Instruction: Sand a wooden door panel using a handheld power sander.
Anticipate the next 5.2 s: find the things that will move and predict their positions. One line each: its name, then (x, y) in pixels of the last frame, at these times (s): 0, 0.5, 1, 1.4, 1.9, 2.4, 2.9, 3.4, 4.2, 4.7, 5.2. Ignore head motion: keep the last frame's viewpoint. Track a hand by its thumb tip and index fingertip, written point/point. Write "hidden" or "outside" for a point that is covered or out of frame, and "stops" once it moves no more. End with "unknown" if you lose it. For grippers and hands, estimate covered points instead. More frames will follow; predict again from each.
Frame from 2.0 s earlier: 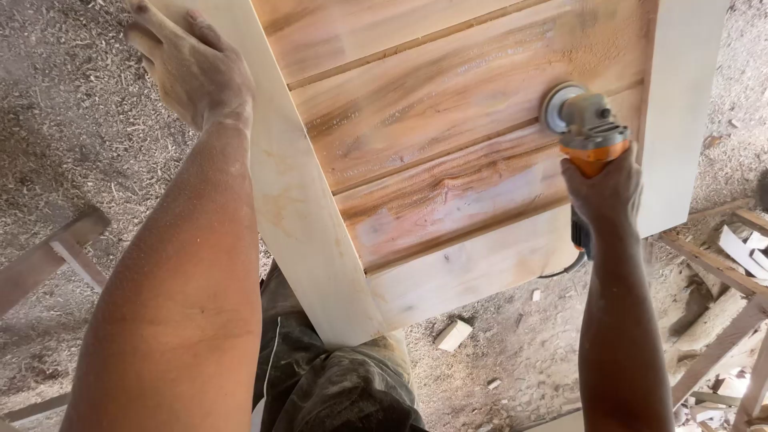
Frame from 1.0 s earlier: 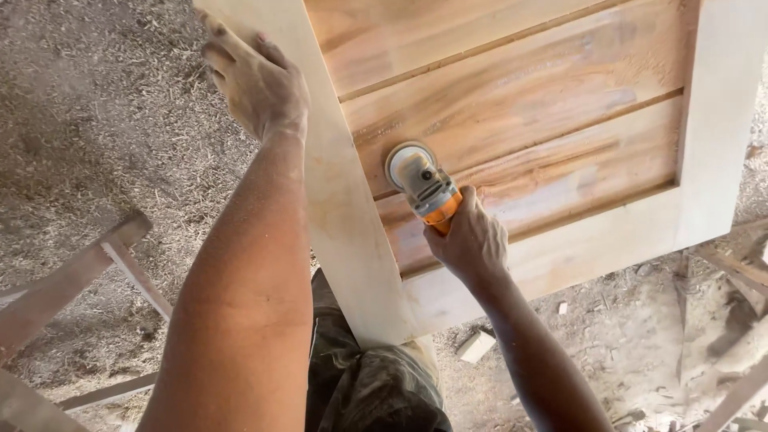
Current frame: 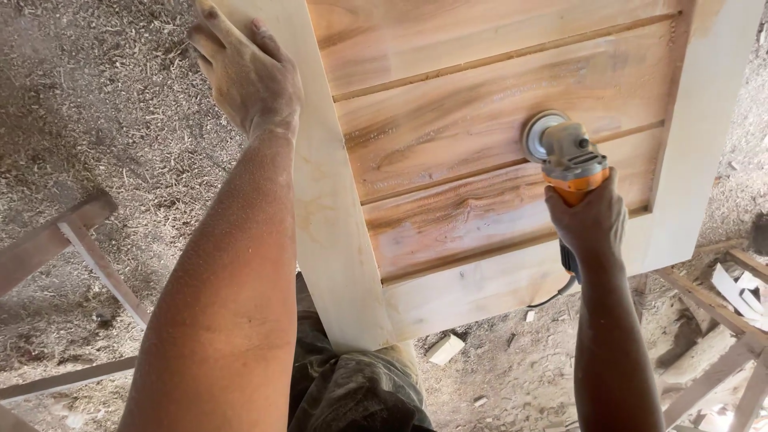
orange and gray power sander: (574, 170) (625, 151) (434, 188) (435, 188) (552, 161) (629, 142) (426, 180) (520, 149) (630, 101) (626, 123) (627, 135)
left hand: (253, 20)/(195, 0) (254, 19)/(201, 3) (250, 22)/outside (252, 27)/(195, 7) (254, 25)/outside (251, 21)/outside (252, 27)/outside (254, 28)/(200, 9) (257, 25)/(203, 1) (262, 33)/(206, 10) (266, 23)/outside
right hand: (551, 192)/(593, 177) (596, 166)/(639, 152) (423, 212)/(456, 185) (437, 212)/(462, 188) (528, 181)/(573, 163) (600, 154)/(649, 140) (421, 206)/(453, 178) (500, 175)/(540, 152) (597, 117)/(652, 91) (602, 126)/(655, 100) (608, 139)/(662, 119)

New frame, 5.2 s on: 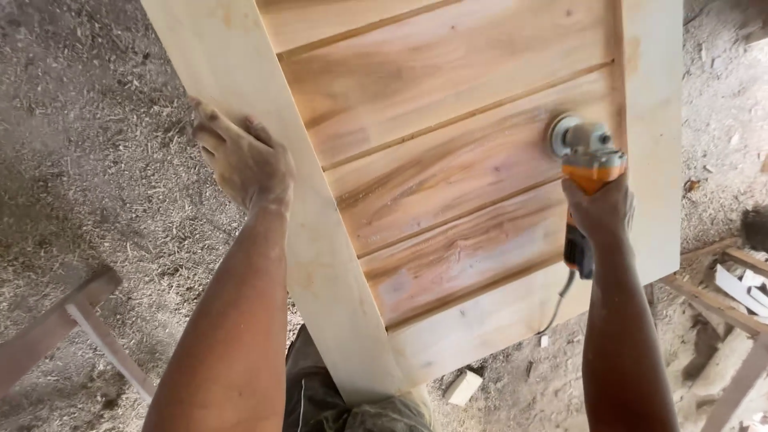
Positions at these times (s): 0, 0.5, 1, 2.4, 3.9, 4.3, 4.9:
orange and gray power sander: (590, 170) (605, 184) (605, 197) (590, 174) (593, 128) (581, 149) (545, 163)
left hand: (250, 117)/(197, 107) (250, 114)/(197, 103) (247, 111)/(188, 98) (248, 113)/(196, 99) (245, 112)/(197, 110) (252, 108)/(200, 96) (247, 104)/(190, 91)
right hand: (573, 176)/(620, 153) (585, 191)/(619, 189) (577, 207)/(614, 195) (563, 190)/(599, 164) (579, 141)/(604, 133) (563, 158)/(591, 144) (516, 185)/(540, 174)

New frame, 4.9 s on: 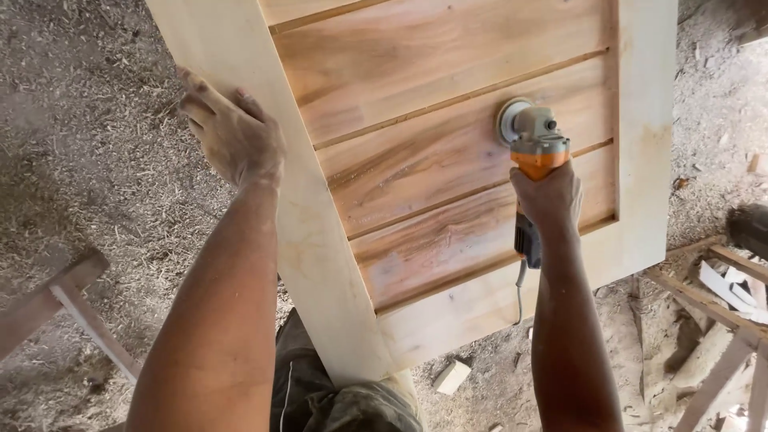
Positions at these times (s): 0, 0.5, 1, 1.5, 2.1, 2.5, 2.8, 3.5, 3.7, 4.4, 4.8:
orange and gray power sander: (538, 156) (440, 168) (393, 191) (427, 199) (488, 200) (481, 204) (508, 157) (426, 156) (452, 130) (387, 137) (386, 126)
right hand: (508, 178)/(533, 167) (426, 198)/(455, 169) (397, 211)/(426, 175) (418, 230)/(444, 205) (469, 222)/(499, 200) (470, 224)/(497, 201) (487, 178)/(519, 161) (419, 180)/(447, 157) (437, 160)/(467, 136) (378, 166)/(413, 145) (379, 154)/(412, 130)

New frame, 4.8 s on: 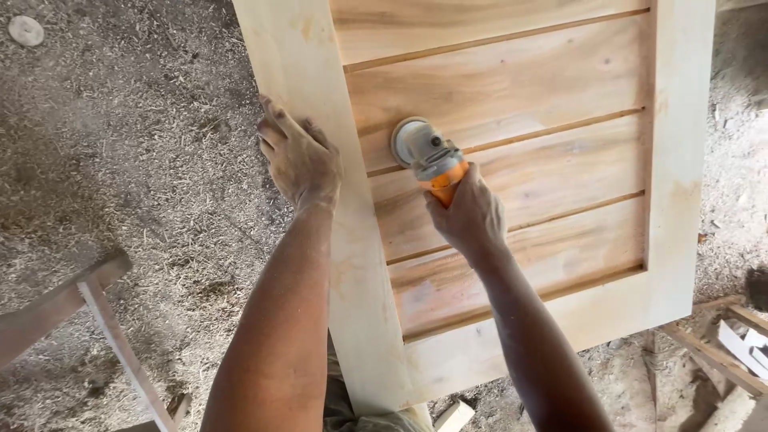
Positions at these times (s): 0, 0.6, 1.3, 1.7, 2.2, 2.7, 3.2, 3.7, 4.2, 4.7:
orange and gray power sander: (439, 168) (443, 163) (497, 108) (563, 120) (618, 138) (568, 112) (591, 58) (472, 56) (493, 35) (597, 3)
left hand: (308, 118)/(261, 99) (307, 121)/(261, 98) (307, 122)/(264, 104) (311, 119)/(263, 95) (309, 120)/(264, 96) (311, 127)/(265, 106) (310, 128)/(262, 108) (314, 130)/(267, 110) (310, 133)/(265, 113) (315, 139)/(271, 118)
right hand: (430, 193)/(462, 174) (437, 184)/(481, 158) (483, 131)/(517, 109) (542, 132)/(571, 124) (593, 146)/(607, 154) (543, 130)/(574, 122) (556, 78)/(581, 71) (460, 82)/(481, 75) (478, 57)/(499, 56) (572, 23)/(603, 24)

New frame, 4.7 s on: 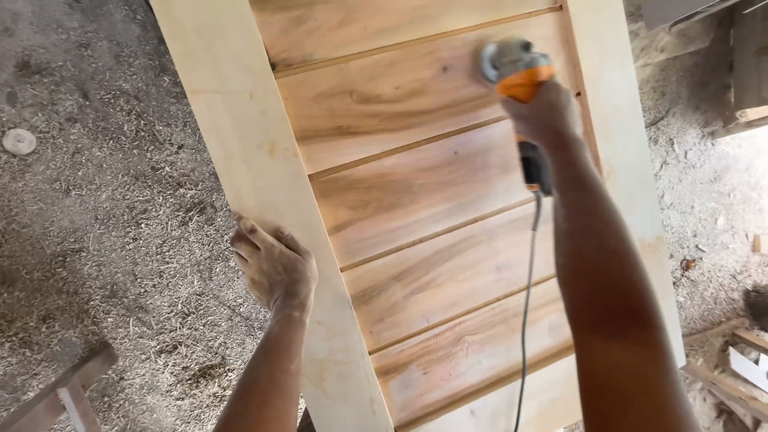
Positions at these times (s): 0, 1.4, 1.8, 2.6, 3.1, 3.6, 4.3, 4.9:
orange and gray power sander: (523, 83) (571, 131) (584, 132) (563, 131) (502, 106) (374, 100) (582, 284) (455, 390)
left hand: (282, 229)/(237, 217) (282, 224)/(237, 210) (286, 223)/(233, 206) (288, 227)/(242, 212) (292, 228)/(246, 215) (283, 229)/(241, 221) (293, 220)/(251, 207) (444, 428)/(441, 420)
right hand: (505, 100)/(533, 98) (550, 148)/(576, 151) (563, 147)/(583, 149) (544, 149)/(568, 146) (485, 126)/(508, 119) (376, 121)/(396, 104) (566, 292)/(571, 288) (440, 412)/(468, 385)

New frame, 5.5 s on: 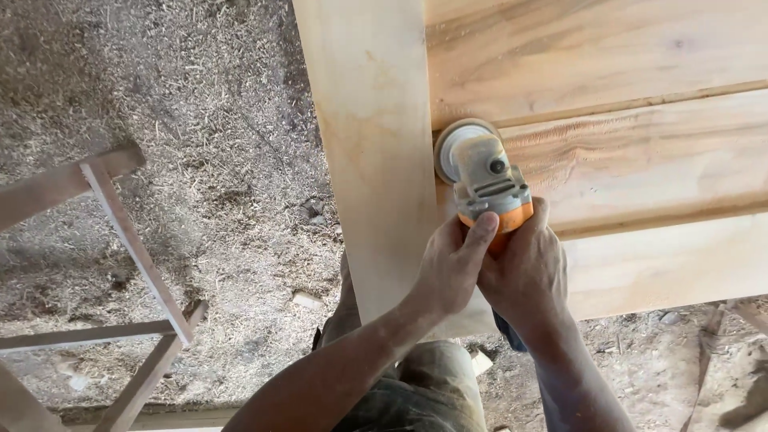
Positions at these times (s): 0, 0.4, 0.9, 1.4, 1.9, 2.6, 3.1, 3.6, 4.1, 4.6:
orange and gray power sander: (492, 204) (479, 254) (499, 272) (494, 260) (587, 243) outside outside outside outside (751, 173)
left hand: (490, 215)/(496, 219) (478, 272)/(486, 262) (501, 292)/(501, 281) (501, 287)/(502, 283) (601, 280)/(591, 266) outside outside/(739, 224) outside/(755, 231) outside/(750, 242) outside/(703, 229)
right hand: (474, 228)/(518, 211) (463, 278)/(504, 260) (482, 299)/(523, 270) (482, 284)/(519, 263) (572, 278)/(611, 249) (736, 234)/outside (757, 207)/outside (751, 214)/outside (740, 222)/outside (712, 192)/(738, 179)

